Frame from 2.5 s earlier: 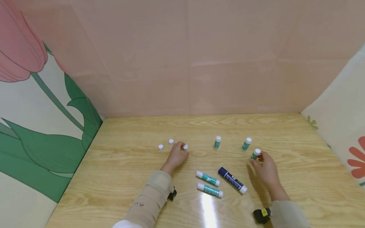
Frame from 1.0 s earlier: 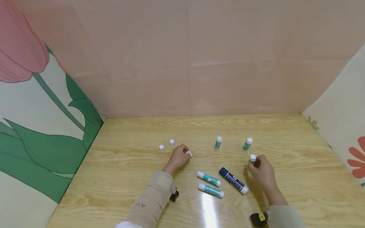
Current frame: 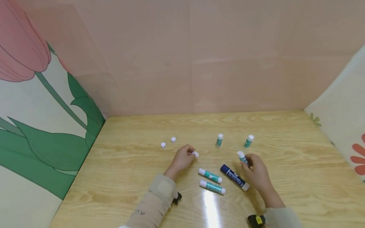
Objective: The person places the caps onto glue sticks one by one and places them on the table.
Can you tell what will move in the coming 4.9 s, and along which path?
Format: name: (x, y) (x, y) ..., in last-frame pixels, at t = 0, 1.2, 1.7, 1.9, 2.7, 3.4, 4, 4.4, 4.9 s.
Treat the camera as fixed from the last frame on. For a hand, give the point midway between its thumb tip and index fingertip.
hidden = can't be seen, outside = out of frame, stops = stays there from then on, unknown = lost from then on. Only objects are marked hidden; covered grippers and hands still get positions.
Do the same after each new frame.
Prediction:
white glue stick cap: (196, 154) (200, 155) (202, 156) (202, 157) (205, 160) (208, 161) (210, 162) stops
green and white glue stick: (244, 158) (230, 162) (225, 163) (224, 164) (221, 167) (218, 167) stops
left hand: (204, 153) (209, 154) (210, 155) (210, 155) (214, 159) (216, 159) (218, 161) stops
right hand: (252, 160) (240, 164) (234, 164) (233, 165) (230, 168) (228, 168) stops

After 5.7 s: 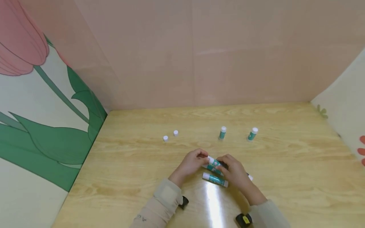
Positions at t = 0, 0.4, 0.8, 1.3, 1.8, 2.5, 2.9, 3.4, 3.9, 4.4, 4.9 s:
white glue stick cap: (210, 160) (207, 158) (202, 159) (193, 158) (188, 163) (184, 167) (183, 168) (182, 172) (181, 173) (182, 170) (181, 170)
green and white glue stick: (216, 163) (213, 163) (207, 164) (198, 164) (193, 168) (187, 171) (187, 173) stops
white glue stick cap: (165, 138) (165, 138) (165, 138) (165, 138) (165, 138) hidden hidden hidden hidden (168, 142) (168, 146)
left hand: (219, 158) (217, 155) (210, 155) (201, 151) (192, 149) (182, 143) (181, 142) (179, 142) (179, 142) (180, 142) (179, 147)
right hand: (225, 164) (222, 165) (215, 165) (208, 166) (203, 172) (198, 175) (198, 177) (196, 180) (195, 181) (195, 177) (196, 177)

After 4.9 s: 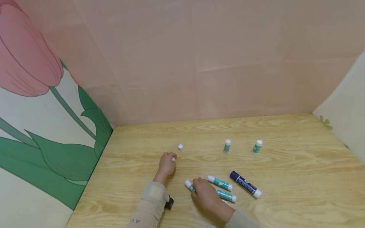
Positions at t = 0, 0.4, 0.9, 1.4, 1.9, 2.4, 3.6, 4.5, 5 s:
white glue stick cap: (173, 159) (173, 161) (174, 162) (176, 162) (180, 163) (182, 163) (185, 163) stops
left hand: (184, 159) (184, 162) (186, 162) (187, 162) (191, 162) (192, 162) (194, 162) stops
right hand: (203, 190) (204, 191) (212, 182) (223, 174) (236, 167) (242, 166) (257, 160) (267, 153) (270, 149)

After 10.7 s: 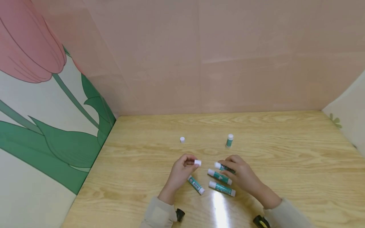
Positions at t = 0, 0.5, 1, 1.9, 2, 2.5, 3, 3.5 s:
white glue stick cap: (198, 163) (201, 165) (202, 165) (206, 168) stops
green and white glue stick: (225, 168) (222, 169) (220, 170) (218, 173) (218, 173) (218, 173) (216, 173) (216, 171)
left hand: (207, 162) (210, 164) (212, 164) (216, 167) stops
right hand: (230, 168) (228, 170) (226, 172) (223, 172) (224, 173) (223, 174) (223, 174) (222, 171)

